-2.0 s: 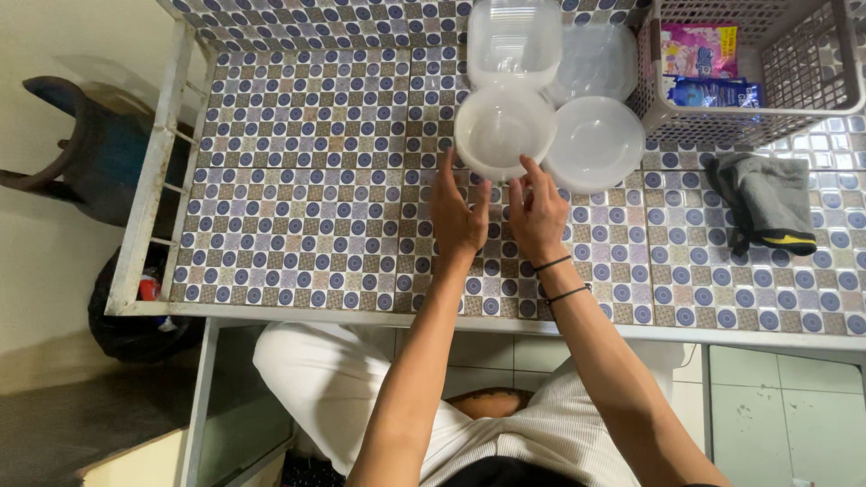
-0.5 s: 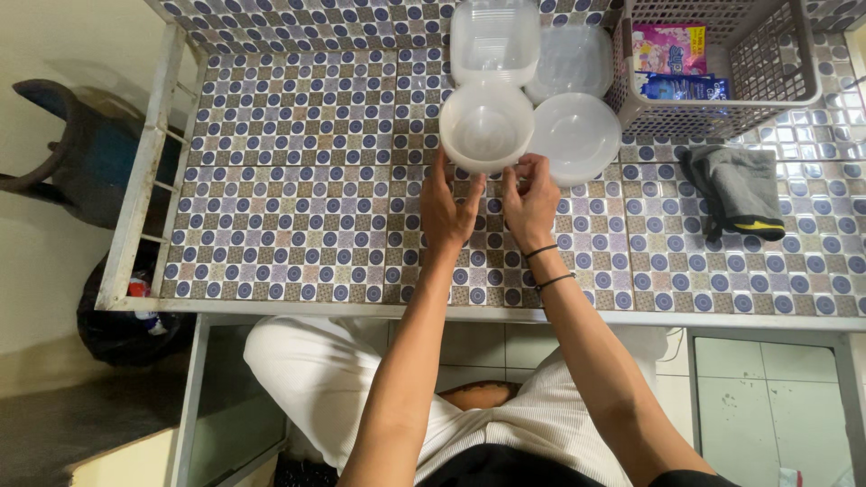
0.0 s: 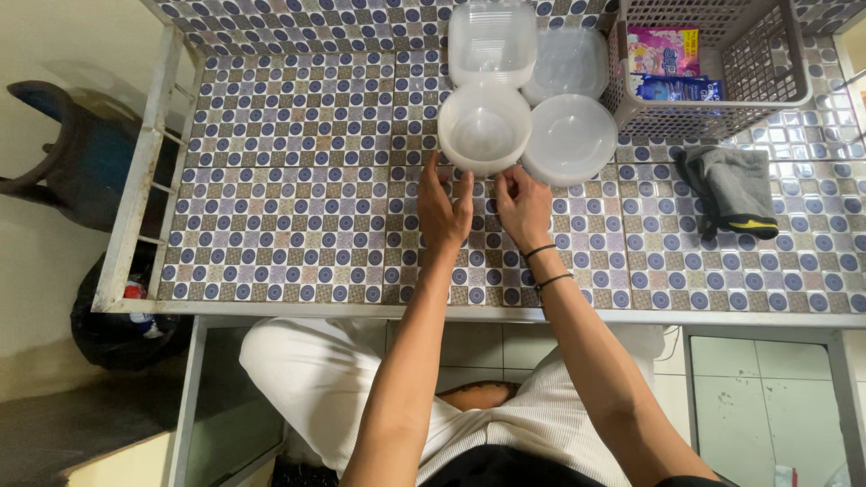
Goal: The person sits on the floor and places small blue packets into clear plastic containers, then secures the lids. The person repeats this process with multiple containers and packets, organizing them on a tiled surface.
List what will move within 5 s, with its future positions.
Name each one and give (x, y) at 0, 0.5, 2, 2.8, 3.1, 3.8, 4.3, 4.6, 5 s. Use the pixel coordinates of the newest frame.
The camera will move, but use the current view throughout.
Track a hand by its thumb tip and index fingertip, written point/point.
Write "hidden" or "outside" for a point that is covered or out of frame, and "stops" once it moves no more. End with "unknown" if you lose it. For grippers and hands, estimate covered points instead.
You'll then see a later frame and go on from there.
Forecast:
clear round plastic container: (484, 126) (484, 126) (481, 122) (494, 147) (485, 114) (485, 115) (531, 196) (535, 220) (538, 218)
left hand: (470, 172)/(435, 150) (487, 174)/(440, 139) (444, 138)/(435, 123) (451, 169)/(441, 161) (448, 141)/(436, 131) (454, 131)/(446, 128) (489, 212)/(487, 215) (500, 221)/(491, 230) (498, 210)/(487, 216)
right hand: (500, 174)/(504, 181) (491, 185)/(498, 189) (506, 137)/(535, 117) (538, 155)/(547, 142) (530, 126)/(542, 121) (521, 126)/(525, 124) (568, 178)/(566, 175) (575, 208)/(577, 210) (593, 202)/(586, 207)

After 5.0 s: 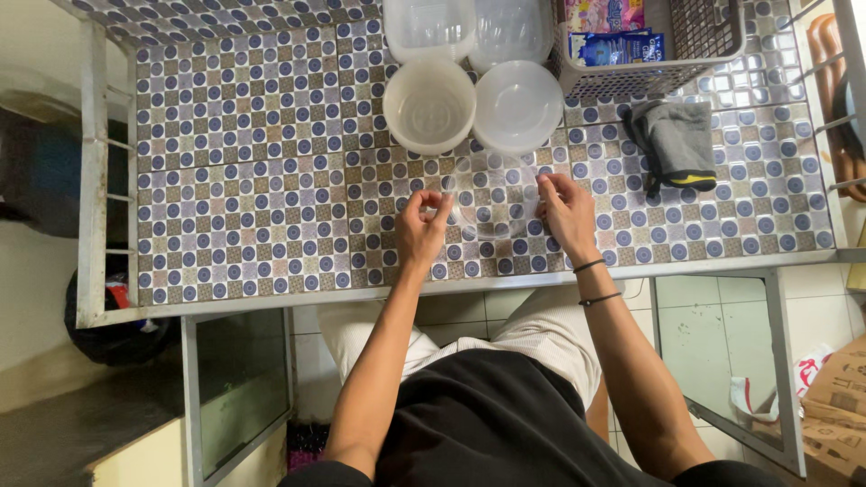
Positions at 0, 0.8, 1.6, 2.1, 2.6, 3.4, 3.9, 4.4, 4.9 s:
small blue packet: (620, 49) (620, 49) (620, 49) (620, 49) (606, 38) (620, 21) (565, 67) (492, 167) (491, 193)
left hand: (450, 197)/(442, 201) (449, 191)/(442, 189) (456, 188)/(440, 184) (579, 91)/(570, 57) (569, 96)/(587, 37) (592, 95)/(590, 27) (529, 120)/(483, 65) (475, 171)/(472, 179) (482, 200)/(482, 193)
right hand: (541, 178)/(537, 181) (538, 182)/(543, 199) (553, 174)/(539, 185) (602, 59)/(609, 62) (606, 45)/(656, 25) (650, 14)/(656, 5) (605, 51)/(614, 41) (529, 145)/(524, 134) (502, 184)/(511, 167)

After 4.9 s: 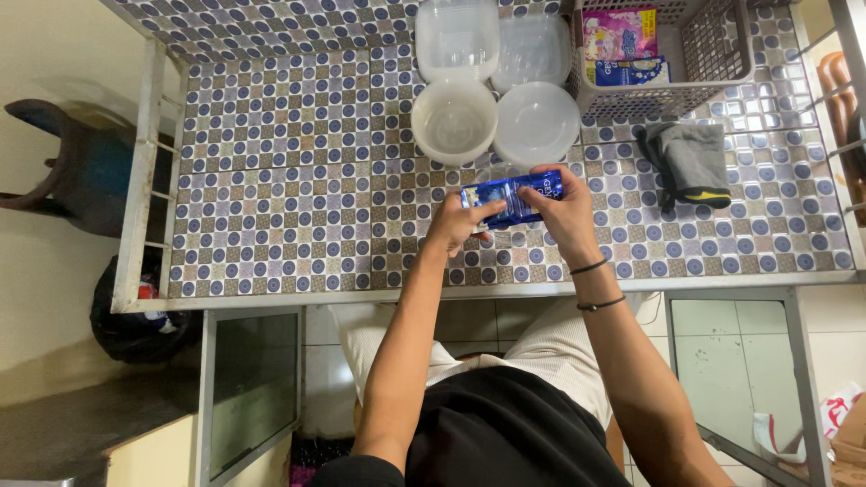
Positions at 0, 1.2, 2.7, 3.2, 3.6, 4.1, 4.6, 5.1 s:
clear round plastic container: (506, 219) (506, 219) (506, 219) (504, 202) (502, 201) stops
small blue packet: (511, 199) (504, 204) (494, 192) (492, 199) (490, 200) (495, 206) stops
left hand: (503, 205)/(502, 199) (493, 206)/(483, 185) (510, 235)/(484, 203) (505, 237)/(482, 191) (503, 236)/(470, 183) (501, 236)/(463, 179) stops
right hand: (522, 190)/(531, 175) (521, 195)/(516, 177) (493, 201)/(497, 199) (492, 205)/(495, 205) (490, 201)/(495, 198) (536, 199)/(549, 184) (558, 288)/(569, 274) (619, 449)/(625, 460)

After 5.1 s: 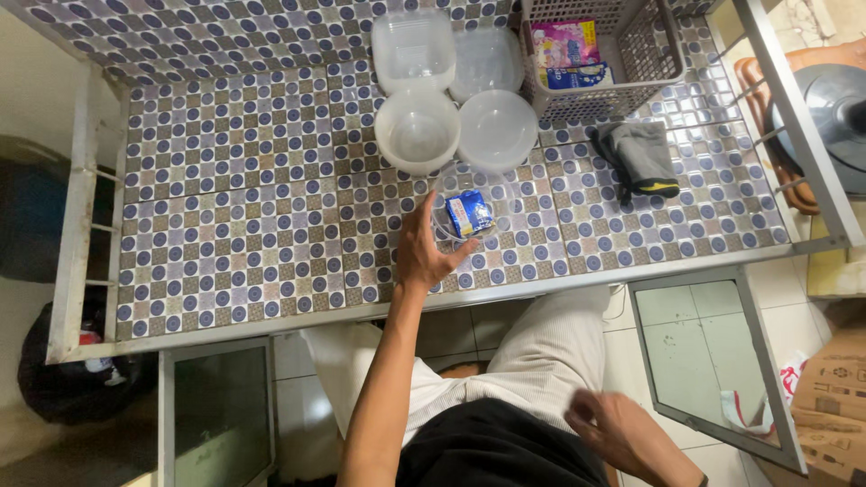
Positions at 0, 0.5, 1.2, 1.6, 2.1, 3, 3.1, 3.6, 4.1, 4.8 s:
clear round plastic lid: (497, 130) (497, 130) (497, 130) (497, 130) (497, 130) (497, 130) (497, 130) (497, 127) (499, 125) (505, 113)
right hand: (609, 444)/(616, 454) (535, 444)/(542, 451) outside/(432, 476) (400, 445)/(400, 439) (436, 365)/(430, 371) (527, 150)/(527, 155) (526, 147)/(528, 154) (535, 134)/(543, 138) (544, 126)/(549, 127) (535, 134)/(536, 125)

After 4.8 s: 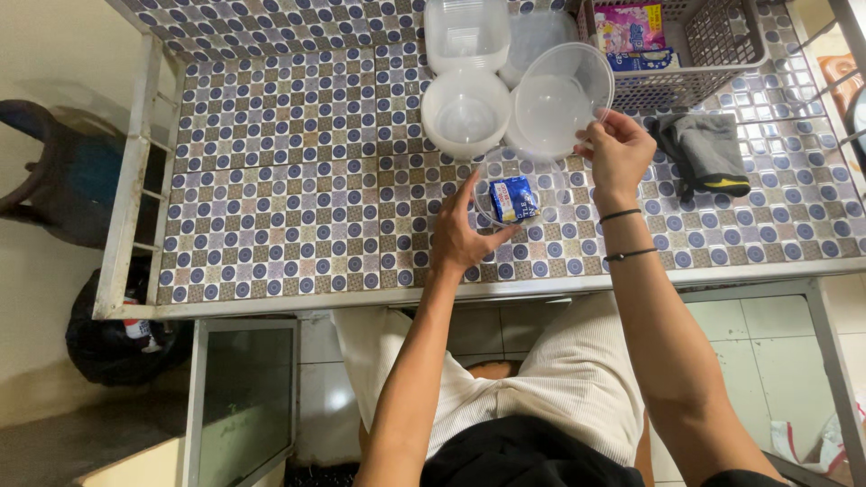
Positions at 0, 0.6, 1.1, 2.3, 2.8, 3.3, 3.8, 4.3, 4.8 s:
clear round plastic container: (516, 191) (480, 221) (477, 226) (472, 227) (474, 226) (477, 226) (480, 231) (469, 234) (468, 229)
small blue packet: (513, 199) (477, 228) (473, 233) (469, 231) (471, 238) (474, 246) (476, 253) hidden hidden
clear round plastic lid: (564, 96) (481, 217) (477, 230) (469, 237) (473, 232) (477, 230) (479, 236) (468, 241) (467, 236)
left hand: (518, 229)/(475, 169) (473, 261)/(435, 197) (467, 266)/(431, 199) (449, 248)/(424, 204) (452, 252)/(428, 207) (447, 249)/(435, 218) (441, 235)/(430, 211) (423, 227)/(425, 205) (426, 225)/(422, 206)
right hand: (593, 122)/(595, 112) (510, 232)/(505, 221) (497, 262)/(493, 249) (465, 276)/(460, 261) (423, 209)/(423, 198) (432, 211)/(435, 209) (443, 208)/(431, 198) (430, 228)/(431, 186) (429, 236)/(425, 192)

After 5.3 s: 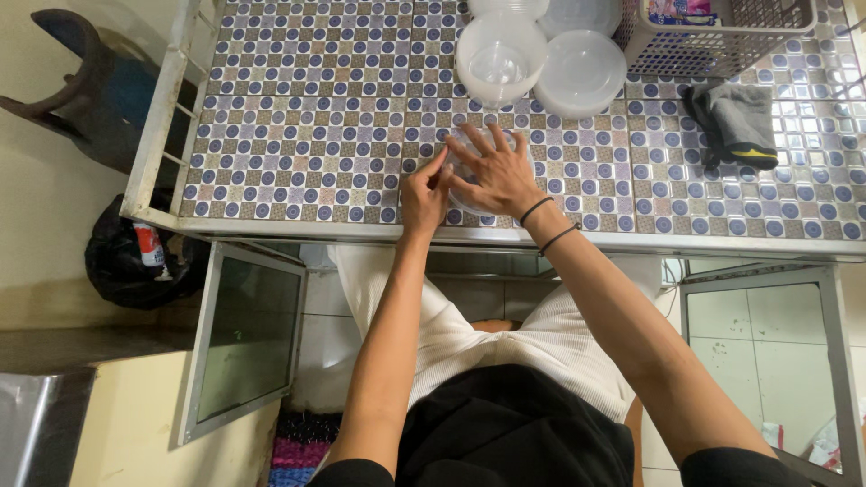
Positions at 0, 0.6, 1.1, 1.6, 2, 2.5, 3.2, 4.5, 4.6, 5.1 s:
clear round plastic container: (487, 173) (487, 173) (480, 172) (483, 170) (474, 171) (479, 171) (476, 166) (476, 160) (477, 162) (469, 152)
clear round plastic lid: (489, 169) (488, 169) (480, 168) (483, 166) (475, 168) (479, 167) (476, 164) (476, 158) (477, 159) (469, 149)
left hand: (449, 166)/(445, 145) (443, 165)/(441, 145) (442, 165)/(438, 143) (439, 164)/(437, 140) (443, 168)/(437, 139) (442, 165)/(435, 141) (456, 169)/(437, 141) (468, 176)/(432, 139) (463, 175)/(431, 138) (466, 174)/(420, 140)
right hand: (448, 180)/(449, 138) (455, 179)/(448, 133) (457, 170)/(465, 127) (457, 166)/(458, 127) (453, 167)/(470, 123) (458, 173)/(450, 140) (462, 153)/(481, 122) (483, 181)/(511, 133) (483, 182)/(511, 132) (483, 185)/(504, 141)

